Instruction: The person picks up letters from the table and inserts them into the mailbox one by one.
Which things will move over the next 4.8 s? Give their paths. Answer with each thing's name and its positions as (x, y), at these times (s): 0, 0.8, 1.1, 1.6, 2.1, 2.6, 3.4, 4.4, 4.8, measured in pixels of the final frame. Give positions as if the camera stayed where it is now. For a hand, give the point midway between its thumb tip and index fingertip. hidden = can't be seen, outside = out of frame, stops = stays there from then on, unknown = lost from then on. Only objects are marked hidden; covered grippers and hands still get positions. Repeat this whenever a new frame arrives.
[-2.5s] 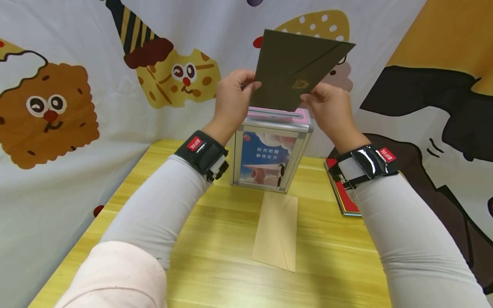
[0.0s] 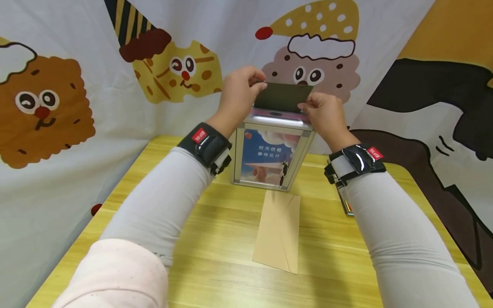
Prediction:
dark green envelope: (282, 98) (281, 101) (279, 105) (277, 108) hidden hidden hidden hidden hidden
tan envelope: (279, 230) (279, 230) (279, 230) (279, 230) (279, 230) (279, 230) (286, 233) (263, 239) (267, 212)
left hand: (269, 82) (268, 90) (267, 96) (263, 113) (260, 118) (258, 131) (278, 219) (250, 222) (248, 200)
right hand: (304, 105) (305, 92) (301, 103) (302, 112) (301, 112) (329, 128) (318, 192) (309, 208) (303, 200)

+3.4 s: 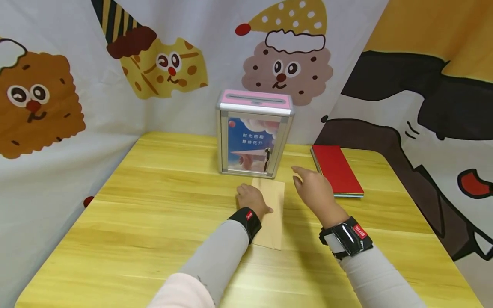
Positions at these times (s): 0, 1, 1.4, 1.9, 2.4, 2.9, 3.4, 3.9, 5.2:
tan envelope: (270, 214) (248, 221) (248, 191) (258, 127) (267, 72) (259, 69) (260, 79) (258, 85) (257, 93)
left hand: (263, 203) (237, 208) (233, 183) (235, 128) (243, 72) (239, 72) (241, 87) (239, 89) (246, 89)
right hand: (297, 175) (290, 190) (283, 182) (281, 146) (289, 90) (283, 85) (285, 85) (284, 85) (278, 92)

